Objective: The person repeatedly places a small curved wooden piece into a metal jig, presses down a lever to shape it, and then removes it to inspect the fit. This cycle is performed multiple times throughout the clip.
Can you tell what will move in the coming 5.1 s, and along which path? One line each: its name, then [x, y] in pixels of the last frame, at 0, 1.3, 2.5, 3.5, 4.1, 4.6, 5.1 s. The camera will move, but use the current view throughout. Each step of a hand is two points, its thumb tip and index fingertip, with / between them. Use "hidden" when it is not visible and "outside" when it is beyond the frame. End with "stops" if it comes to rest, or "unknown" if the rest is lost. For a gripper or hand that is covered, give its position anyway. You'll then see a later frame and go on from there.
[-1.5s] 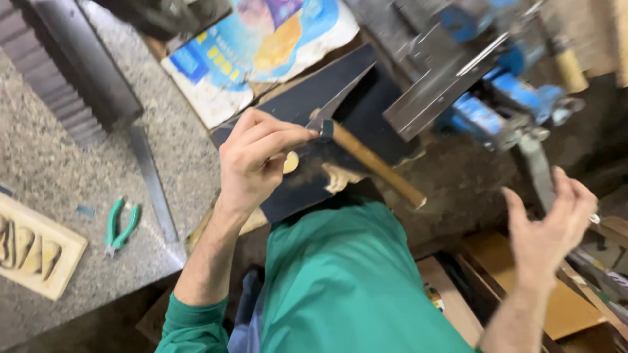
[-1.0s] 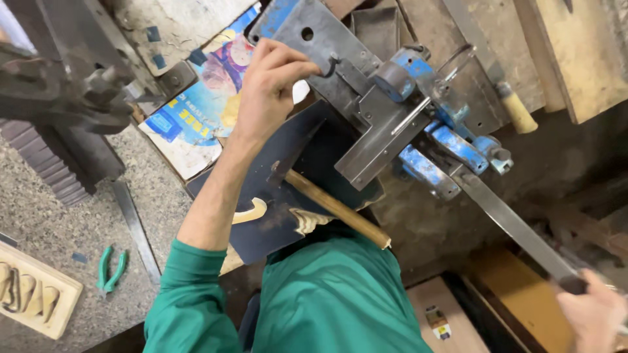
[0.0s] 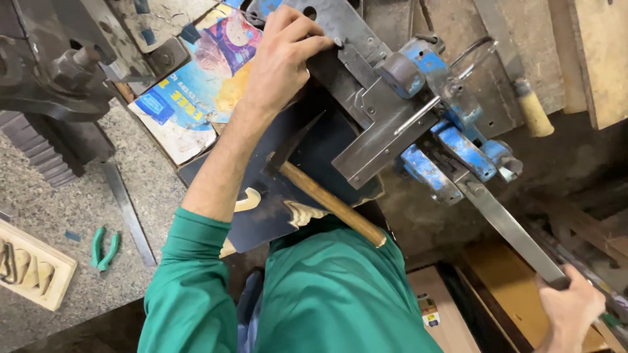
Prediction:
curved dark steel strip: [332, 43] hidden [175, 230] [162, 225] [161, 228] [158, 232] [215, 212]
hook-shaped wooden template: [243, 204] [243, 204] [243, 204] [247, 204] [254, 199] [259, 197] [268, 193]
long steel bender lever: [512, 229] [510, 222] [476, 254] stops
left hand: [302, 61]/[324, 43] [307, 56]/[329, 36] [172, 242]/[168, 234] [201, 222]/[213, 207] [206, 220]/[216, 207] [204, 222]/[223, 206] [211, 221]/[215, 206]
right hand: [535, 268]/[548, 271] [527, 263]/[543, 249] [239, 236]/[236, 201] [234, 213]/[225, 195] stops

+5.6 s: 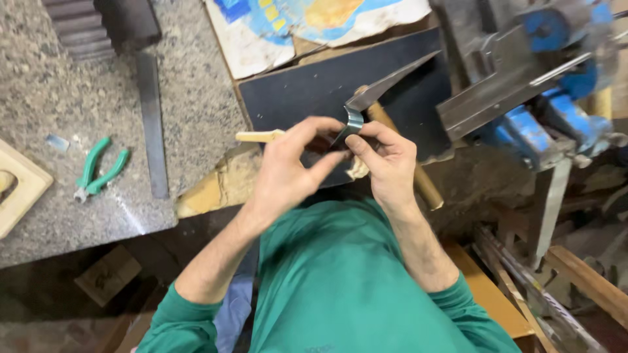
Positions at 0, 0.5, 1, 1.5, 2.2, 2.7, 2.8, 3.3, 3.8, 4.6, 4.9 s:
curved dark steel strip: [347, 129] [430, 70] outside outside outside hidden hidden hidden hidden [283, 110] [257, 122]
hook-shaped wooden template: [265, 136] [265, 136] [265, 136] [265, 136] [265, 136] [265, 136] [265, 136] [265, 136] [265, 136] [265, 136] [297, 126]
long steel bender lever: [552, 211] [552, 211] [535, 218] [511, 210] [506, 213] [504, 214] [497, 202] [504, 211] [509, 208] [535, 210] [535, 210]
left hand: [339, 154]/[338, 127] [407, 95]/[434, 54] outside outside [437, 8]/outside [443, 5]/outside [448, 6]/outside [448, 5]/outside outside [254, 133]/[262, 121] [239, 136]/[248, 120]
right hand: [350, 138]/[348, 130] [545, 198]/[599, 183] [559, 266]/[571, 260] [522, 246]/[531, 247] [523, 250]/[535, 246] [520, 252]/[533, 248] [517, 258]/[529, 254] [520, 256]/[534, 247] [521, 253]/[533, 251] [324, 166]/[334, 134] [293, 145]/[303, 107]

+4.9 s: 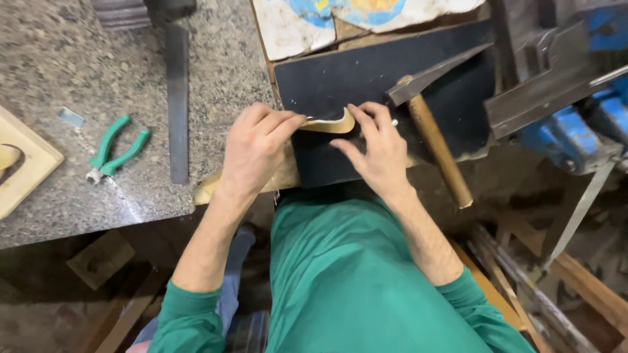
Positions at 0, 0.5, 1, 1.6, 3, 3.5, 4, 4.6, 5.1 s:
curved dark steel strip: [309, 120] [324, 120] [333, 123] [269, 107] [259, 113] [252, 111] [250, 109] [327, 123] [495, 197]
hook-shaped wooden template: [322, 126] [330, 129] [333, 129] [338, 131] [325, 130] [323, 131] [325, 128] [322, 146] [322, 146]
wooden-handled hammer: [432, 135] [432, 135] [432, 135] [432, 135] [432, 135] [432, 135] [432, 135] [432, 135] [540, 255]
left hand: [287, 133]/[300, 116] [300, 130]/[316, 118] [301, 133]/[325, 118] [311, 133]/[335, 122] [307, 132]/[332, 121] [301, 136]/[333, 120] [311, 133]/[332, 119] [323, 129]/[333, 114] [507, 190]/[514, 171]
right hand: [335, 145]/[352, 108] [341, 138]/[354, 111] [339, 136]/[351, 111] [334, 132]/[348, 106] [332, 136]/[343, 111] [332, 136]/[343, 112] [333, 135]/[343, 111] [400, 153]/[430, 132] [517, 246]/[526, 232]

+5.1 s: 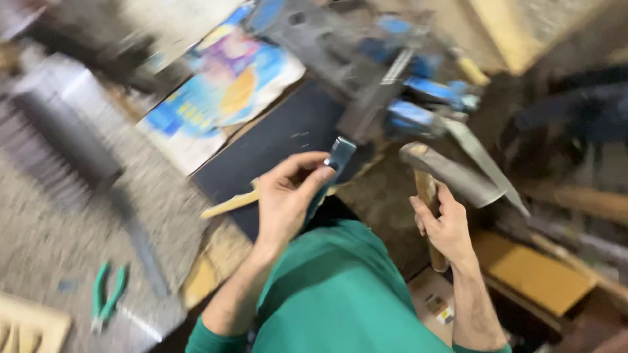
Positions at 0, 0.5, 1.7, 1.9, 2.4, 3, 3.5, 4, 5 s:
curved dark steel strip: [327, 178] [490, 156] [489, 146] [493, 143] [222, 187] [224, 190] [178, 217] [178, 215] [214, 206]
hook-shaped wooden template: [237, 201] [237, 201] [237, 201] [237, 201] [237, 201] [246, 197] [253, 194] [257, 192] [249, 200]
wooden-handled hammer: [428, 196] [518, 235] [500, 188] [498, 192] [334, 202] [339, 173] stops
left hand: [329, 171]/[328, 156] [495, 153]/[486, 149] [490, 147]/[482, 143] [491, 147]/[485, 140] [234, 196]/[216, 179] [209, 209]/[214, 193] [228, 210]/[229, 189] [224, 206]/[228, 187] [209, 217]/[205, 205]
right hand: [413, 199]/[417, 185] [516, 230]/[518, 217] [503, 184]/[526, 167] [503, 189]/[522, 170] [328, 213]/[316, 180] [248, 203]/[245, 180] [246, 195]/[240, 177] [249, 195]/[240, 178] [243, 199]/[232, 191]

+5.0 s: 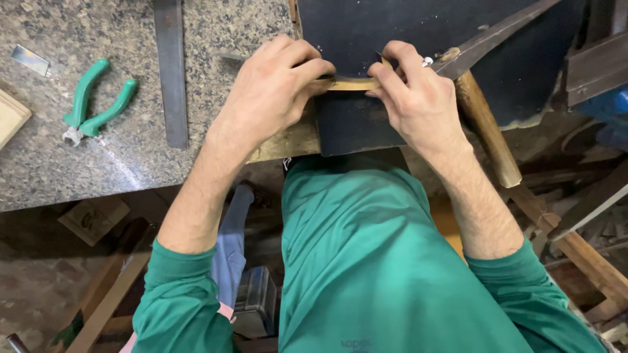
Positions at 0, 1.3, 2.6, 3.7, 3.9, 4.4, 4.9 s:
curved dark steel strip: [334, 77] outside outside outside outside outside [599, 23]
long steel bender lever: [591, 201] [602, 188] [555, 181] [549, 189] [551, 187] [567, 188] [608, 195]
left hand: [318, 88]/[327, 69] outside outside outside outside outside [541, 57]/[585, 20]
right hand: [371, 90]/[373, 71] [553, 217]/[606, 216] [559, 226]/[571, 228] [556, 223]/[563, 227] [552, 225]/[559, 228] [564, 228]/[575, 226] [611, 191]/outside

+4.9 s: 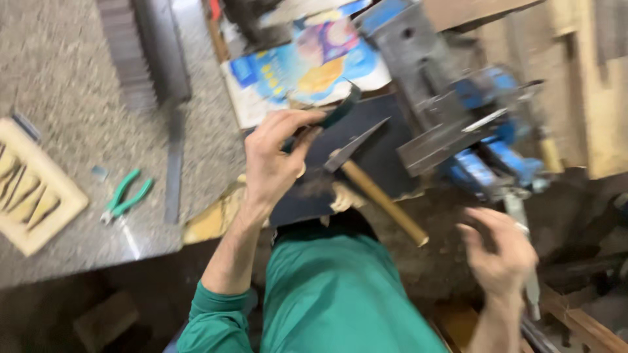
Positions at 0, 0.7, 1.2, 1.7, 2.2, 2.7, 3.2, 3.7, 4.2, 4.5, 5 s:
curved dark steel strip: [332, 116] [224, 147] [225, 147] [226, 148] [229, 149] [236, 152] [236, 150] [275, 155] [363, 186] [483, 232] [522, 196]
hook-shaped wooden template: [298, 171] [282, 163] [281, 161] [281, 163] [282, 163] [290, 160] [290, 161] [293, 167] stops
wooden-handled hammer: [373, 192] [373, 192] [373, 192] [373, 192] [373, 192] [373, 192] [373, 192] [373, 192] [458, 249] [484, 304] [478, 316]
left hand: [317, 131]/[319, 115] [251, 162]/[264, 151] [263, 165]/[266, 146] [263, 162]/[266, 153] [271, 172]/[272, 156] [277, 168]/[285, 154] [272, 163]/[287, 154] [258, 168]/[268, 158] [342, 210]/[359, 204] [460, 226]/[478, 225] [510, 208]/[512, 199]
right hand: [461, 220]/[474, 212] [287, 166]/[294, 140] [288, 163]/[288, 149] [288, 167]/[289, 152] [289, 167]/[289, 153] [292, 167]/[293, 128] [291, 168]/[296, 132] [322, 169]/[336, 145] [447, 238]/[450, 232] [499, 285]/[503, 278] [511, 299]/[506, 285]

